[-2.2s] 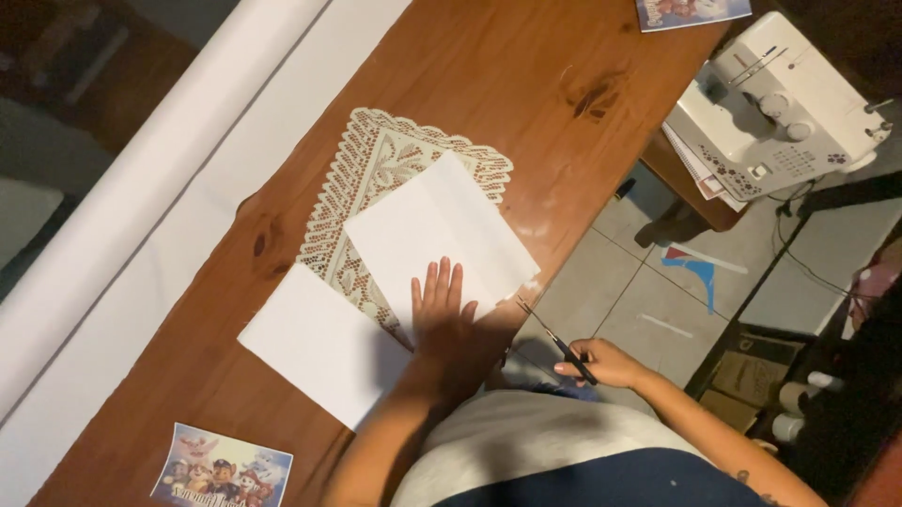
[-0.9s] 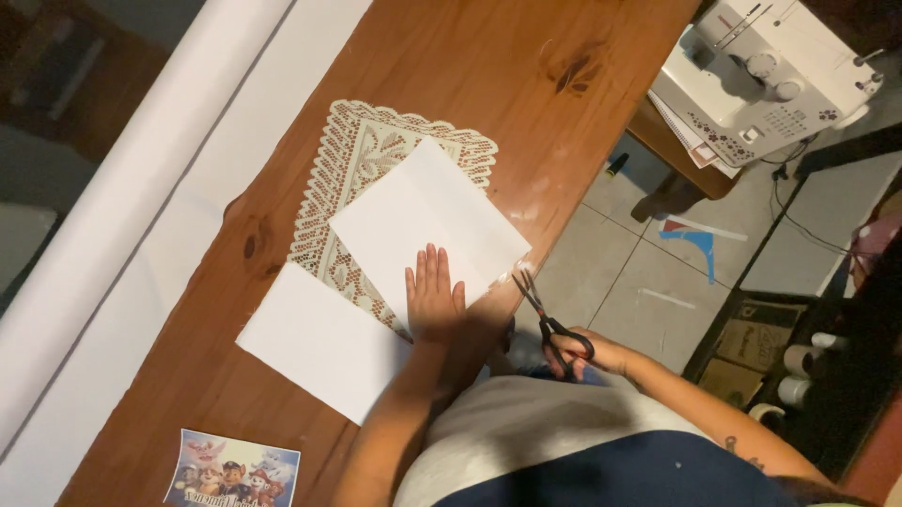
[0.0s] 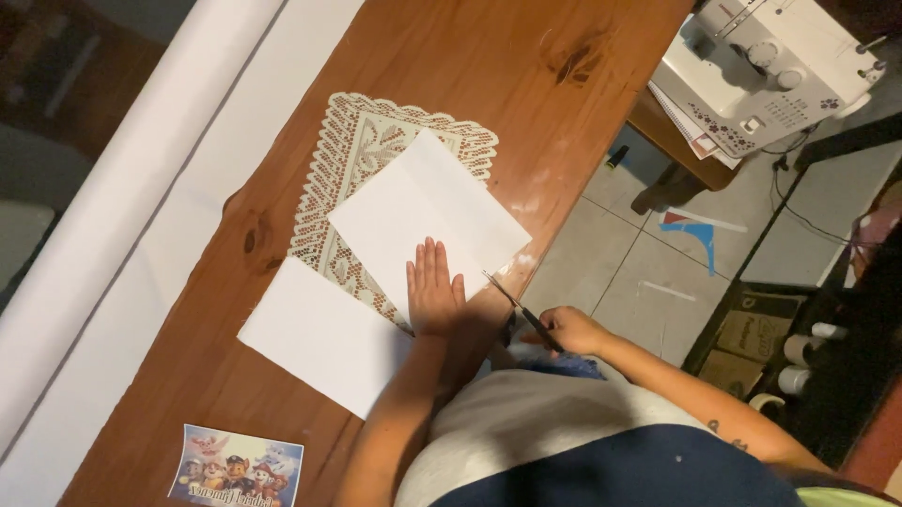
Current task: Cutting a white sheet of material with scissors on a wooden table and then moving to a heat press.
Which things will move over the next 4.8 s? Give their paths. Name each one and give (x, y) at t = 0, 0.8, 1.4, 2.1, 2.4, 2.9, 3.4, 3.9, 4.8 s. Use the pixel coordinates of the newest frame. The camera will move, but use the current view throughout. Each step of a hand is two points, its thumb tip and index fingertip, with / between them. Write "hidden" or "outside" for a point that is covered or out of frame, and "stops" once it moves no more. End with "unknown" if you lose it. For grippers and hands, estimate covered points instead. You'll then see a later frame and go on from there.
red and black scissors: (524, 313) (512, 303) (510, 298) (501, 293) (497, 286) (495, 282) (491, 278) stops
left hand: (461, 274)/(440, 244) (461, 273)/(439, 244) (460, 274)/(437, 244) (457, 276)/(433, 244) (455, 276)/(431, 245) (456, 277)/(431, 245) (474, 292)/(465, 267) (509, 316)/(508, 281) (494, 314)/(492, 282)
right hand: (535, 337)/(543, 344) (523, 329)/(535, 341) (517, 328)/(528, 338) (508, 317)/(518, 332) (506, 312)/(512, 326) (502, 308)/(511, 320) (493, 309)/(503, 319) stops

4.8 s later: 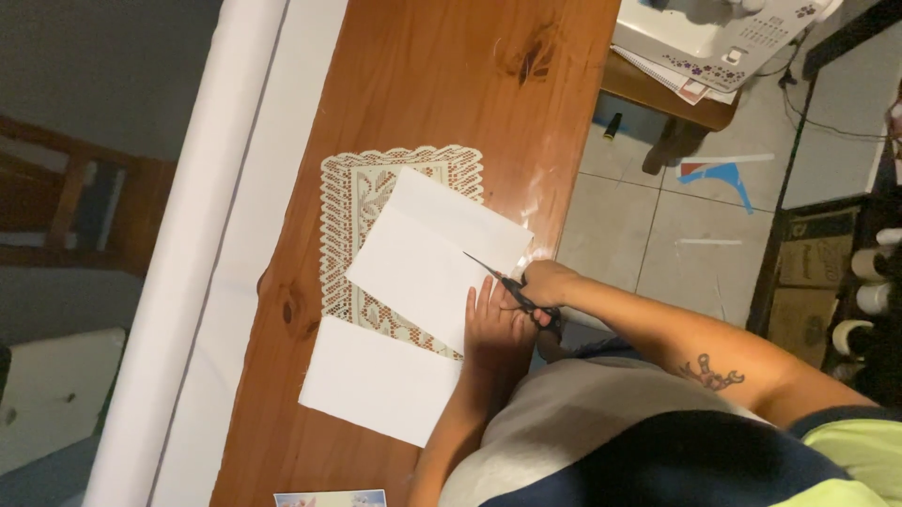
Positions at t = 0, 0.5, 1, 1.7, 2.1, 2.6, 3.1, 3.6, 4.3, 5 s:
red and black scissors: (507, 283) (506, 283) (500, 278) (489, 270) (479, 263) (461, 255) (450, 248) (436, 242) (415, 232) (396, 221)
left hand: (525, 316)/(514, 287) (533, 313)/(518, 279) (543, 313)/(526, 282) (542, 313)/(530, 307) (542, 316)/(519, 300) (532, 312)/(510, 288) stops
right hand: (514, 312)/(528, 317) (505, 316)/(529, 315) (499, 309)/(524, 312) (493, 294)/(508, 304) (484, 293)/(501, 297) (465, 287)/(486, 285) (454, 276)/(474, 273) (446, 265)/(464, 269) (425, 251)/(445, 258) (403, 245)/(428, 249)

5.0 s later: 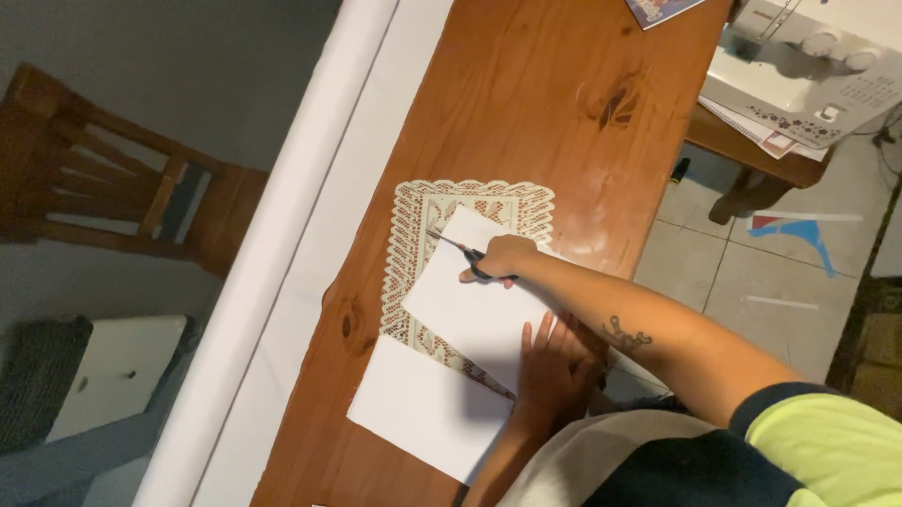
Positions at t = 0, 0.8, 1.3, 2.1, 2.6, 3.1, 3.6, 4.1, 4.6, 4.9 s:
red and black scissors: (469, 253) (568, 174) (579, 203) stops
white sheet of material: (488, 299) (489, 296) (488, 297) (492, 298) (488, 341) (452, 329) (457, 304) (479, 322) stops
left hand: (592, 359)/(574, 327) (582, 334)/(549, 296) (582, 284)/(562, 243) (588, 291)/(567, 256) (543, 273)/(535, 254) (390, 304)/(394, 289) (476, 377)/(482, 361) (505, 385)/(509, 374) (500, 391)/(503, 391) (501, 392)/(508, 394)
right hand: (470, 276)/(494, 283) (591, 202)/(603, 181) (597, 240)/(585, 232) (587, 266)/(579, 255) (537, 276)/(535, 263) (465, 252)/(466, 245) (527, 313)/(522, 319) (551, 330)/(547, 333) stops

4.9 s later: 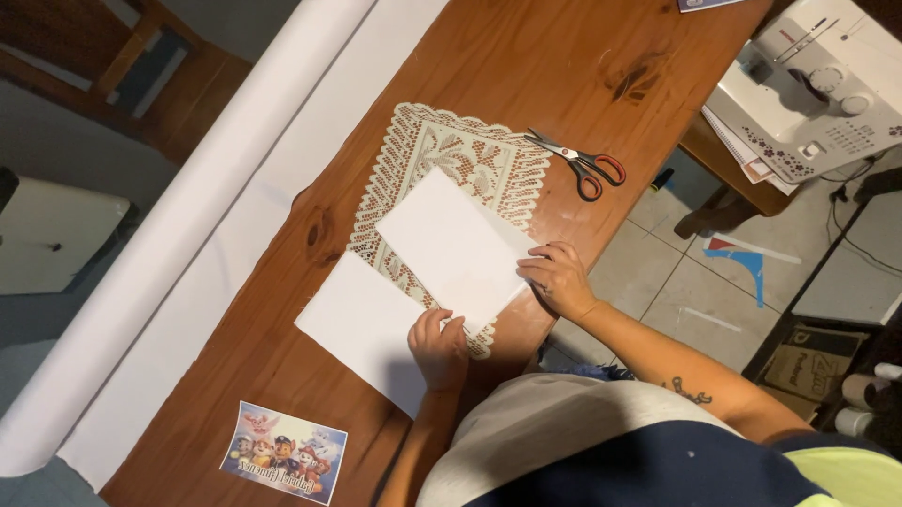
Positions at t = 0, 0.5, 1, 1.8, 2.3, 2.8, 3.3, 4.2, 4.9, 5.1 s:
red and black scissors: (576, 158) (576, 158) (572, 157) (587, 308) (571, 299) (567, 295) (561, 286) (554, 275) (549, 268) (548, 270)
left hand: (455, 322)/(462, 324) (454, 329)/(462, 318) (499, 273)/(480, 249) (509, 270)/(487, 242) (508, 270)/(488, 241) (508, 271)/(486, 241) stops
right hand: (523, 272)/(518, 274) (538, 267)/(526, 261) (585, 185)/(596, 161) (583, 335)/(603, 343) (566, 327)/(589, 335) (557, 321)/(581, 332) (554, 313)/(571, 327) (547, 303)/(561, 317) (543, 296)/(553, 310) (546, 295)/(555, 308)

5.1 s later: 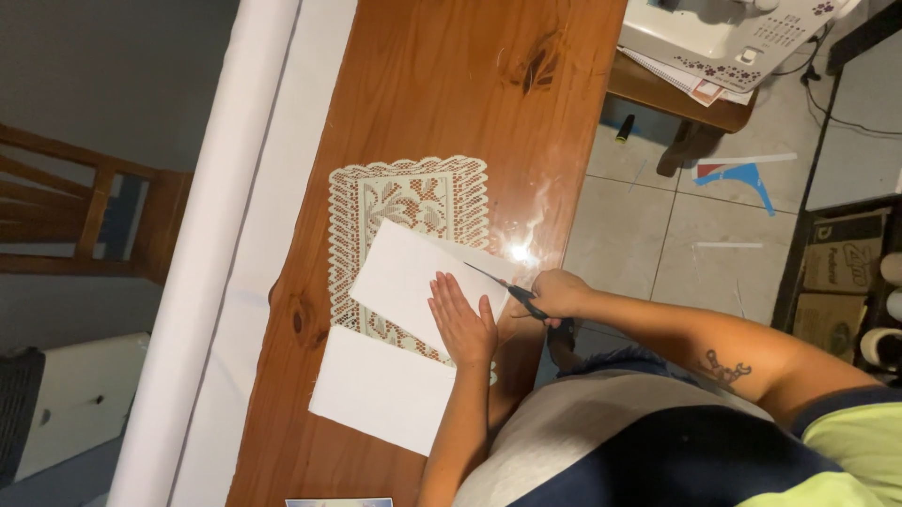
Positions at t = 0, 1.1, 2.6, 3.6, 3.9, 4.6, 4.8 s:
red and black scissors: (513, 290) (505, 287) (467, 270) (439, 255) (427, 251) (414, 237) (418, 213)
white sheet of material: (427, 286) (409, 295) (389, 287) (364, 291) (354, 295) (351, 291) (343, 292)
left hand: (486, 295)/(449, 276) (503, 303)/(503, 286) (512, 299)/(499, 309) (516, 302)/(502, 284) (516, 302)/(500, 278) stops
right hand: (524, 311)/(538, 320) (510, 319)/(527, 322) (472, 293)/(488, 304) (444, 274)/(463, 285) (433, 265)/(450, 279) (411, 258)/(431, 264) (435, 236)/(447, 227)

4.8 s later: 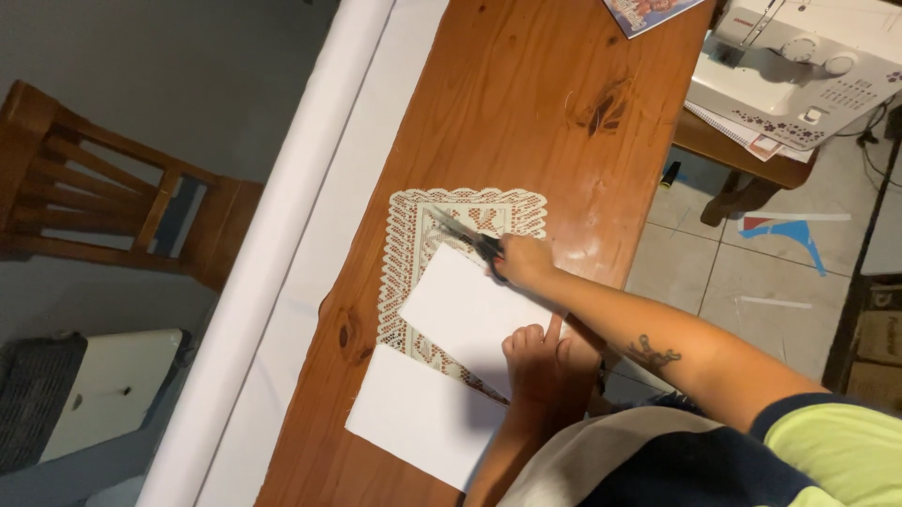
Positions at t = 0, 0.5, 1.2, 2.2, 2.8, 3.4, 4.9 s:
red and black scissors: (478, 241) (698, 247) (572, 235) stops
white sheet of material: (474, 318) (461, 340) (446, 402) (446, 402) (446, 402) hidden hidden
white sheet of material: (424, 417) (424, 417) (435, 432) (488, 325) (478, 325) (444, 306) (443, 285)
Paw Patrol picture print: outside outside outside outside outside outside (468, 293)
left hand: (569, 340)/(558, 312) (568, 338)/(560, 316) (405, 399)/(373, 388) (448, 276)/(434, 265) (421, 380)/(408, 373) outside (510, 349)/(489, 318)
right hand: (494, 265)/(505, 257) (710, 281)/(732, 269) (599, 252)/(601, 235) (535, 340)/(543, 333) (515, 369)/(495, 338) (484, 342)/(466, 320) (508, 299)/(541, 281)

